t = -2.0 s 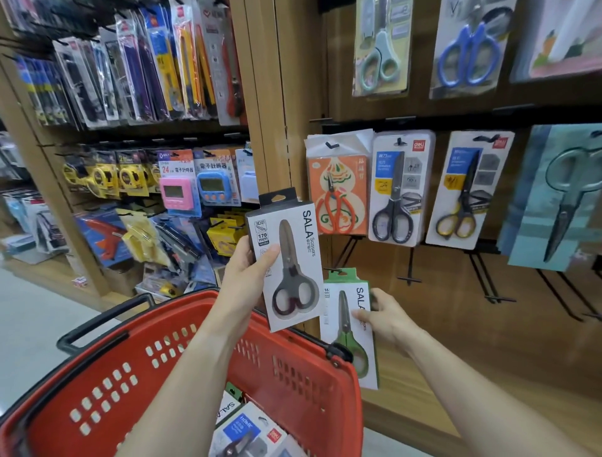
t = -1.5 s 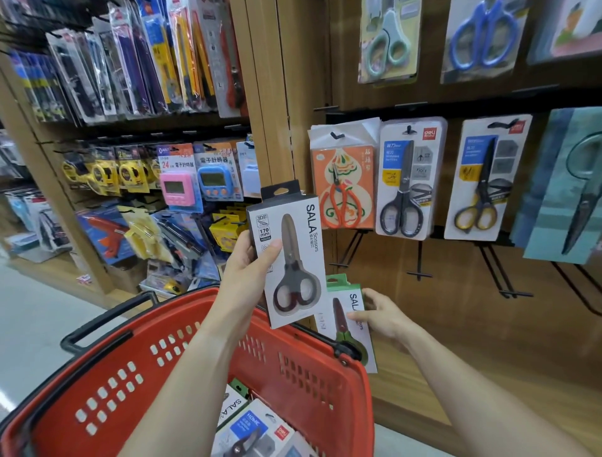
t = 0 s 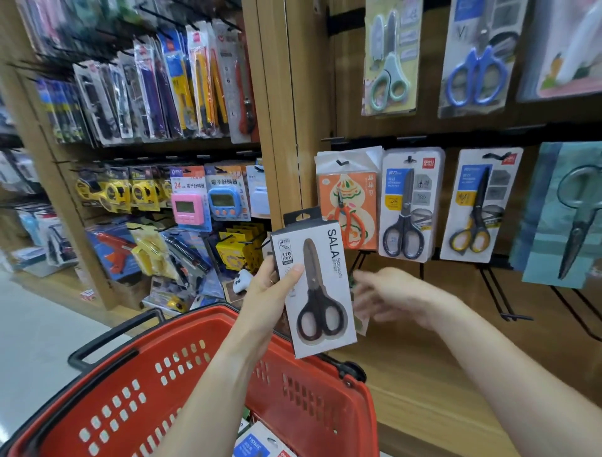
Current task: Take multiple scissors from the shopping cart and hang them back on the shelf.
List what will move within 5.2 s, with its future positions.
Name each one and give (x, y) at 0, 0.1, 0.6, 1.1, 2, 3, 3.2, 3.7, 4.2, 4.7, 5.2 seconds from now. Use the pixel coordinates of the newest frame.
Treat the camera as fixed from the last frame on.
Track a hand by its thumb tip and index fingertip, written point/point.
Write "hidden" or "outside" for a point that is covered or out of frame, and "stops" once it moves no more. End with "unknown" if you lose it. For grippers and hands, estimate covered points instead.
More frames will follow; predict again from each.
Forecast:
black SALA scissors box: (315, 287) (323, 285) (415, 313) (371, 362) (352, 318) stops
green SALA scissors box: (238, 426) (238, 426) (238, 426) (238, 426) (238, 426) (182, 438) (179, 437) (173, 443) (154, 424) (248, 314) (366, 310)
black SALA scissors box: hidden hidden hidden hidden hidden hidden hidden hidden hidden (236, 397) (320, 306)
left hand: (299, 265)/(298, 249) (305, 263)/(306, 245) (331, 278)/(329, 269) (337, 323)/(336, 310) (331, 316)/(329, 296) (186, 447)/(190, 417) (168, 453)/(180, 419) (162, 455)/(169, 420) (157, 433)/(170, 391) (250, 304)/(249, 289) (351, 282)/(331, 278)
right hand: (353, 275)/(353, 293) (350, 237)/(345, 241) (424, 290)/(425, 272) (376, 339)/(380, 327) (362, 319)/(385, 314) (210, 419)/(225, 416) (206, 419)/(225, 412) (201, 426)/(215, 419) (180, 403)/(207, 385) (269, 256)/(293, 250) (381, 270)/(388, 260)

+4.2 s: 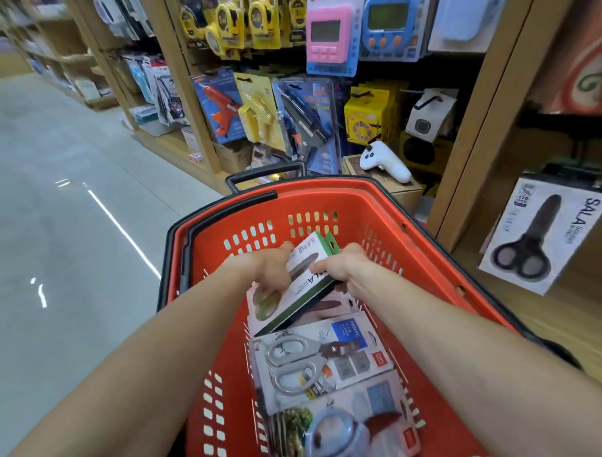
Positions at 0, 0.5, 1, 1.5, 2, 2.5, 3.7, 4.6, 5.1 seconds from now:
green SALA scissors box: (290, 283) (514, 170) outside outside (594, 280) (561, 255) outside hidden hidden
black SALA scissors box: hidden (447, 289) outside outside (567, 183) (574, 203) (567, 268) (574, 242) (556, 245)
left hand: (287, 290)/(294, 256) (489, 161)/(463, 144) outside outside (520, 131)/(529, 128) (534, 147)/(533, 151) (546, 237)/(528, 216) (549, 230)/(543, 194) (378, 279)/(357, 247)
right hand: (309, 270)/(333, 260) (562, 71)/(573, 81) outside outside outside (592, 210)/outside (595, 223)/(590, 225) (592, 222)/outside (441, 277)/(436, 254)

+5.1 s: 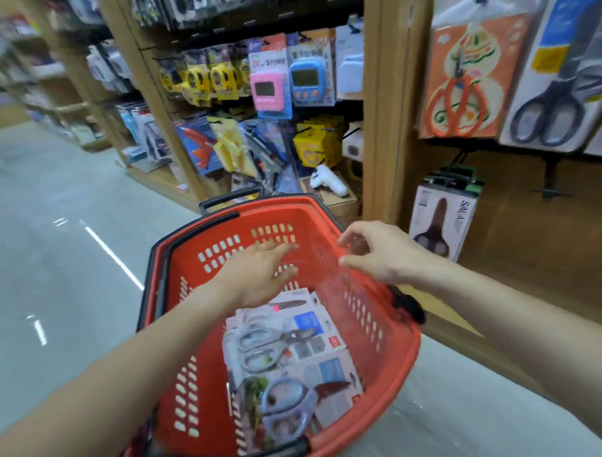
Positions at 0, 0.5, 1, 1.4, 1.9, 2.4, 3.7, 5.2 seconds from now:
light blue kitchen scissors pack: (299, 398) (299, 398) (299, 398) (298, 404) (298, 404) (299, 390) (329, 107) (583, 332)
pink kitchen scissors pack: hidden hidden hidden hidden hidden hidden (402, 58) (510, 304)
left hand: (300, 267)/(293, 247) (258, 319)/(263, 295) (272, 369)/(272, 319) (266, 402)/(266, 365) (288, 418)/(271, 372) (293, 402)/(286, 347) (343, 170)/(335, 150) (469, 330)/(480, 327)
right hand: (339, 260)/(339, 245) (312, 332)/(306, 301) (312, 371)/(293, 326) (326, 379)/(303, 335) (335, 392)/(300, 343) (336, 383)/(302, 335) (351, 102)/(382, 124) (589, 313)/(576, 308)

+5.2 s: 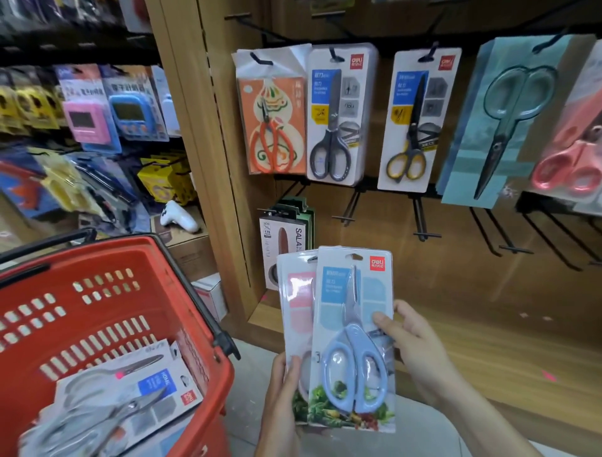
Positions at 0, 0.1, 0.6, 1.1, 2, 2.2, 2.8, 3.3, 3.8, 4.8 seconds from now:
light blue kitchen scissors pack: (354, 337) (360, 333) (360, 288) (358, 255) (351, 215) (351, 215) hidden hidden hidden hidden
pink kitchen scissors pack: (299, 325) (302, 334) (302, 360) (298, 367) (350, 310) (351, 293) (355, 259) (350, 215) (350, 215) hidden
light blue kitchen scissors pack: hidden hidden hidden hidden (299, 305) (296, 298) (294, 305) (340, 301) (344, 289) (346, 241)
left hand: (296, 353)/(308, 347) (294, 355)/(303, 347) (282, 378)/(288, 372) (278, 390)/(284, 383) (287, 328)/(297, 328) (280, 322)/(289, 319) (288, 333)/(281, 324) (326, 323)/(321, 312) (330, 317)/(328, 308) (174, 341)/(168, 304)
right hand: (375, 315)/(369, 313) (378, 310)/(373, 312) (376, 266)/(375, 272) (374, 243)/(373, 249) (367, 292)/(366, 289) (366, 270)/(365, 266) (370, 241)/(368, 241) (343, 294)/(352, 286) (357, 281)/(356, 276) (206, 333)/(207, 309)

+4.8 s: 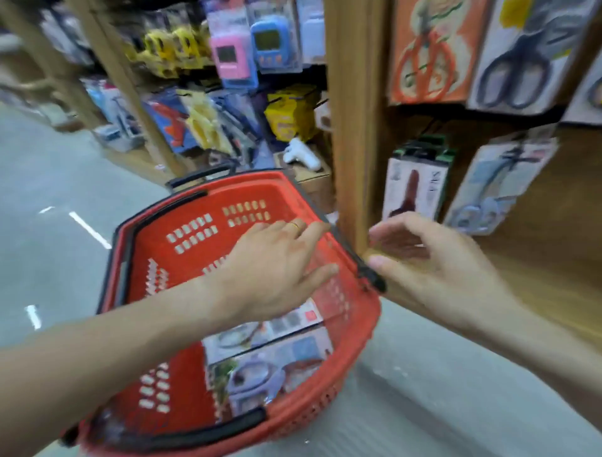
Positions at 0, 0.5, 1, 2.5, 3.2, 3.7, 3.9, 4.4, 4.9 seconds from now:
light blue kitchen scissors pack: (271, 374) (271, 374) (272, 379) (222, 273) (425, 188) (530, 306) (529, 306) (508, 240) (509, 217)
pink kitchen scissors pack: hidden hidden hidden hidden hidden (421, 273) (415, 279) (430, 272) (448, 273)
left hand: (338, 265)/(319, 233) (235, 354)/(221, 351) (241, 372)/(192, 339) (214, 266)/(190, 253) (415, 199)/(406, 190) (453, 255)/(440, 247) (437, 273)/(435, 258) (453, 274)/(445, 253) (465, 268)/(460, 246)
right hand: (367, 264)/(368, 242) (263, 356)/(241, 335) (263, 343)/(251, 323) (251, 241)/(246, 239) (447, 135)/(449, 136) (560, 264)/(549, 249) (554, 268)/(543, 258) (521, 218)/(519, 208) (517, 208)/(513, 210)

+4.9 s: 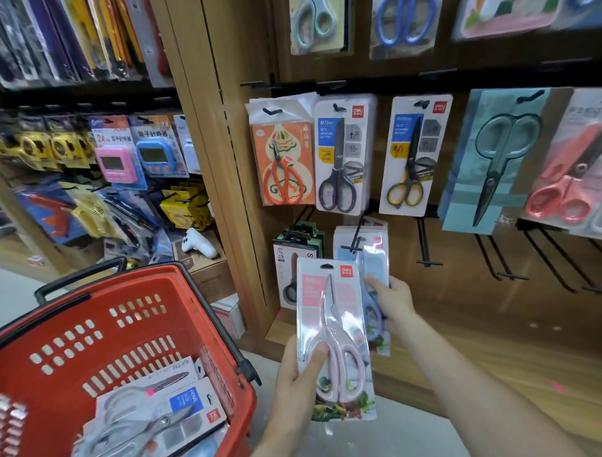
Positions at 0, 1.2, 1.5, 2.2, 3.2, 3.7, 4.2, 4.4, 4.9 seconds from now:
pink kitchen scissors pack: (334, 337) (356, 292) (360, 272) stops
stack of grey scissors packs: (150, 426) (150, 426) (150, 426) (150, 426) (153, 429) (149, 434) (149, 434) (150, 433) (110, 405)
left hand: (324, 344)/(320, 325) (347, 314)/(327, 291) (347, 305)/(338, 277) (123, 404)/(126, 372) (137, 412)/(131, 414) (136, 407)/(132, 409) (136, 411)/(136, 406) (137, 413)/(132, 410) (100, 375)/(91, 402)
right hand: (366, 278)/(366, 279) (365, 278)/(365, 277) (364, 280)/(384, 277) (142, 413)/(153, 402) (138, 424)/(127, 436) (155, 420)/(142, 432) (165, 414)/(141, 434) (163, 421)/(147, 436) (123, 387)/(117, 396)

